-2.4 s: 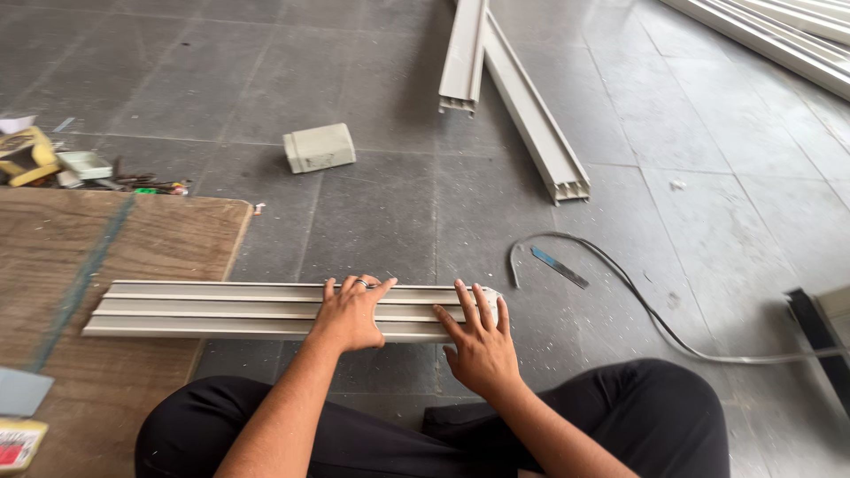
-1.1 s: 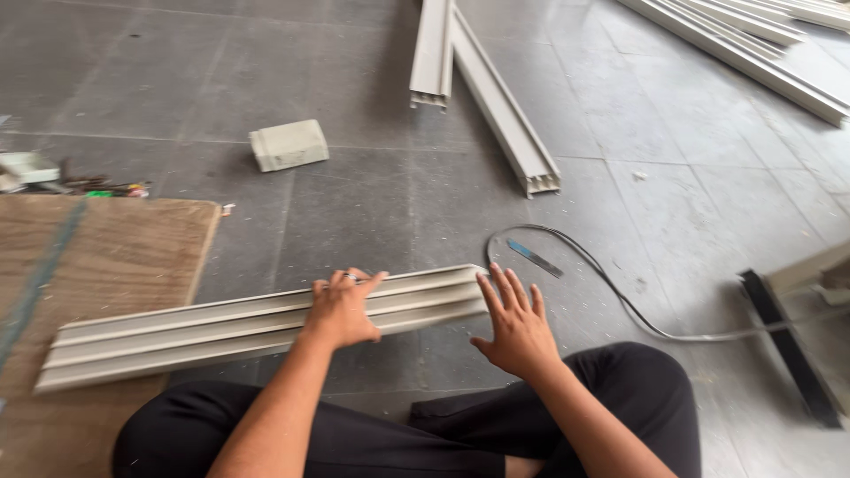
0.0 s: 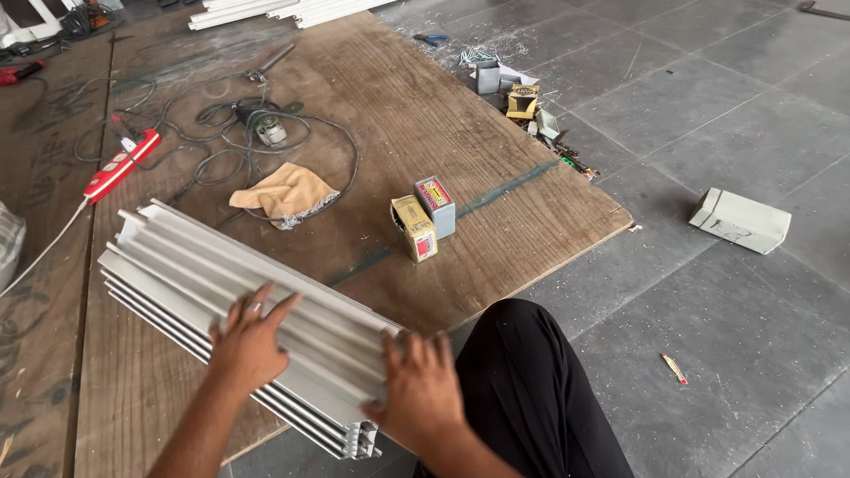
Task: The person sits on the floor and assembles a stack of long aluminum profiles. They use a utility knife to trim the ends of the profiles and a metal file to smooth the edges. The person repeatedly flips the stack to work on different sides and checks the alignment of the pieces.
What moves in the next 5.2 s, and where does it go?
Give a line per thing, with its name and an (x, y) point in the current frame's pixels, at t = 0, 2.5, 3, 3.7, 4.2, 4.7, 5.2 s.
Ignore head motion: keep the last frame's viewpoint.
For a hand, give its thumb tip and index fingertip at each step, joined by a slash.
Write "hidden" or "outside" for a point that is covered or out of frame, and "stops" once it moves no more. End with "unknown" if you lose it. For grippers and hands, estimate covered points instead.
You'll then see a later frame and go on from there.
long white grooved profile: outside outside outside outside outside outside (582, 249)
right hand: (364, 408)/(388, 324) outside outside outside outside outside outside/(798, 456)

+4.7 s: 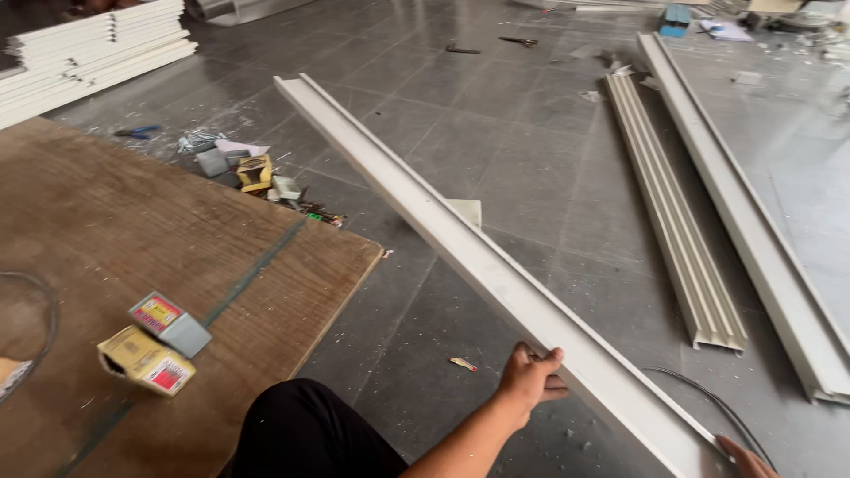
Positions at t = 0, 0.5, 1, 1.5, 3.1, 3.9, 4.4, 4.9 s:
long white grooved profile: (491, 272) (290, 317) (380, 367) (403, 362) hidden hidden hidden hidden
gray sealing strip: (711, 396) (711, 396) (711, 396) outside hidden hidden hidden outside
left hand: (560, 350)/(553, 351) (402, 335)/(393, 351) (477, 411)/(461, 361) (505, 403)/(492, 357) unknown
right hand: outside/(698, 427) (520, 414)/(528, 383) (611, 405)/(616, 391) (620, 408)/(624, 411) outside outside outside outside

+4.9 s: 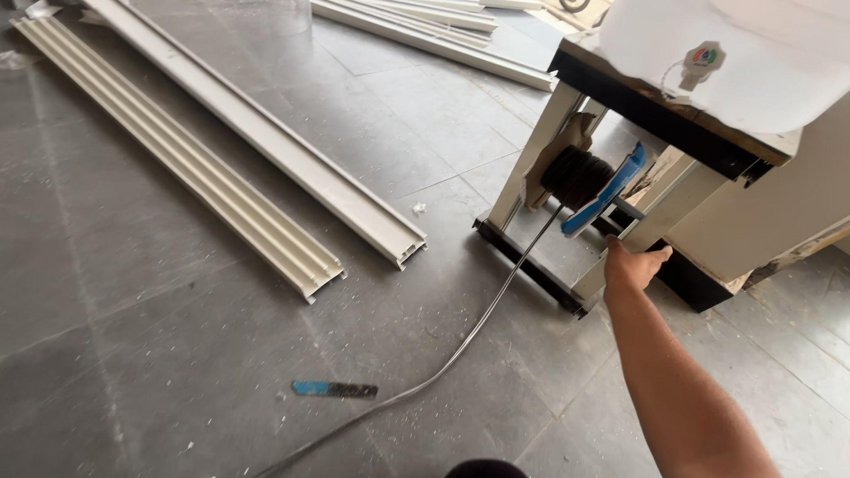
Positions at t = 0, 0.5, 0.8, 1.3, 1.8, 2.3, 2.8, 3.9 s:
gray sealing strip: (445, 368) outside outside (373, 476) (404, 440) (432, 432) (381, 467) (401, 398)
metal frame stand: (624, 179) (525, 271) stops
spool of sealing strip: (580, 178) (553, 222) stops
left hand: (206, 446)/(189, 453) outside outside outside outside outside outside outside
right hand: (606, 240)/(665, 244) outside outside outside outside outside outside outside

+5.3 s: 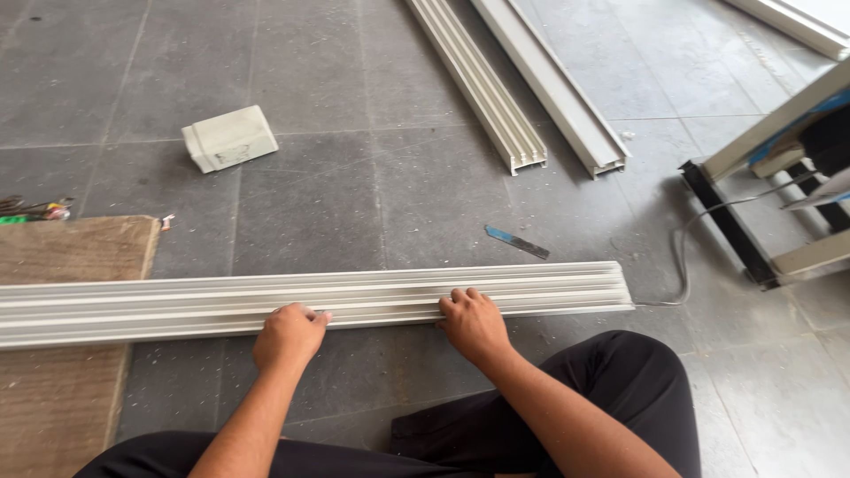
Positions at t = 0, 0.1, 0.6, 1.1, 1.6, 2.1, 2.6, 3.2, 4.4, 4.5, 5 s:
long white grooved profile: (312, 300) (327, 296) (343, 294) (315, 297) (323, 293) (355, 292) (349, 284) (322, 273) (285, 265) (277, 265) (290, 270)
gray sealing strip: (683, 272) (688, 271) (695, 266) (690, 274) (685, 266) (686, 258) (679, 238) (641, 236) (552, 294) (636, 280) (672, 213)
left hand: (327, 315)/(314, 320) (325, 312)/(313, 316) (325, 311)/(314, 319) (322, 311)/(308, 315) (242, 309)/(225, 317) (238, 309)/(222, 318) (299, 290)/(275, 275) (407, 290)/(399, 285) (307, 288)/(299, 283) (316, 285)/(310, 282) (374, 290)/(366, 283)
right hand: (439, 324)/(447, 309) (442, 323)/(446, 309) (443, 319)/(447, 308) (434, 322)/(445, 309) (441, 320)/(453, 310) (483, 312)/(482, 304) (537, 292)/(538, 291) (480, 284)/(482, 278) (583, 291)/(570, 284) (703, 255)/(699, 248) (440, 282)/(440, 270)

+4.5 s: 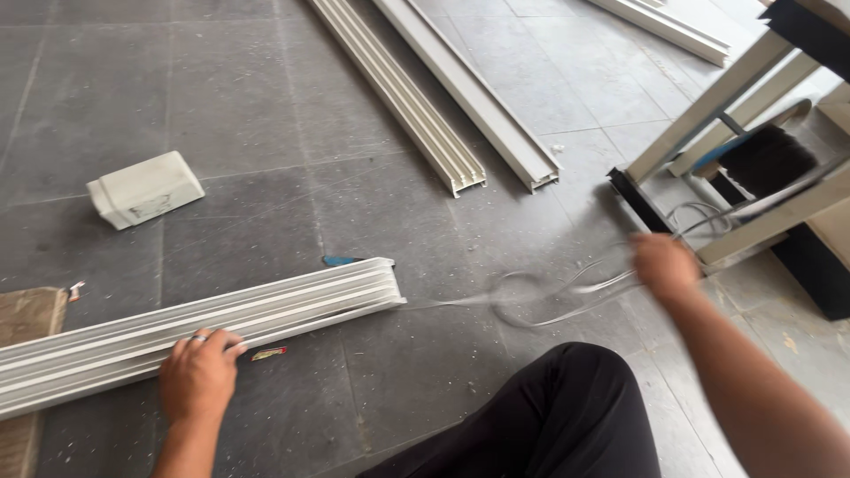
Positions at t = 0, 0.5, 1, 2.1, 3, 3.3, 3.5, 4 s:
long white grooved profile: (193, 333) (206, 337) (222, 337) (156, 364) (115, 368) (140, 351) (140, 352) (152, 351)
gray sealing strip: (571, 292) (590, 227) (591, 238) (579, 255) (562, 265) (566, 265) (555, 258) (536, 256)
left hand: (242, 348)/(235, 345) (308, 343)/(298, 337) (310, 344)/(300, 341) (312, 347)/(307, 348) (100, 396)/(62, 408) (127, 378)/(102, 385) (130, 372)/(118, 381) (91, 383)/(78, 396)
right hand: (625, 261)/(622, 254) (380, 324)/(378, 311) (377, 325)/(382, 315) (428, 319)/(448, 300) (398, 323)/(401, 291) (235, 377)/(229, 331) (194, 379)/(177, 320) (217, 378)/(202, 314)

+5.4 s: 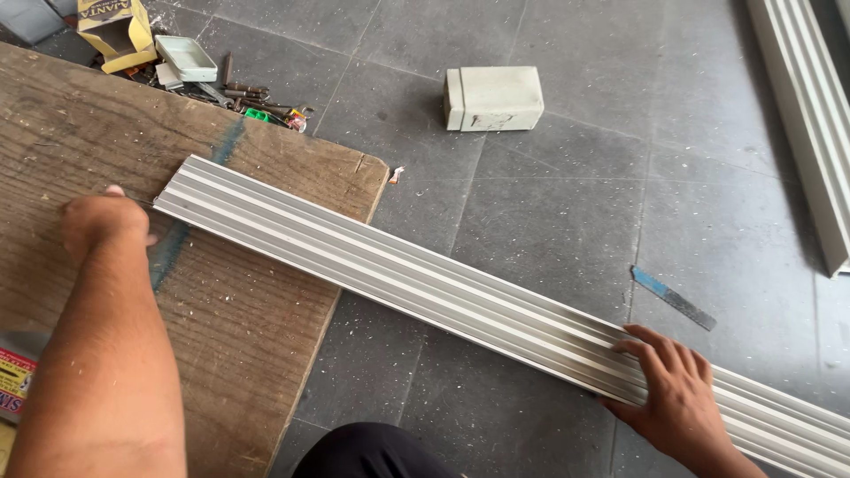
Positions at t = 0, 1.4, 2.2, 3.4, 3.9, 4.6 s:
long white grooved profile: (498, 312) (505, 316) (443, 321) (473, 320) (530, 317) (553, 330)
blue and black blade: (672, 297) (672, 297) (672, 297) (672, 297) (663, 303) outside
left hand: (127, 191)/(103, 212) (661, 423)/(671, 365) (727, 419)/(714, 410) (717, 410)/(707, 402) (730, 409)/(719, 397) (717, 407)/(708, 394)
right hand: (599, 402)/(615, 341) (780, 438)/(784, 433) (774, 443)/(773, 436) (806, 437)/(802, 428) (675, 317)/(686, 297) outside

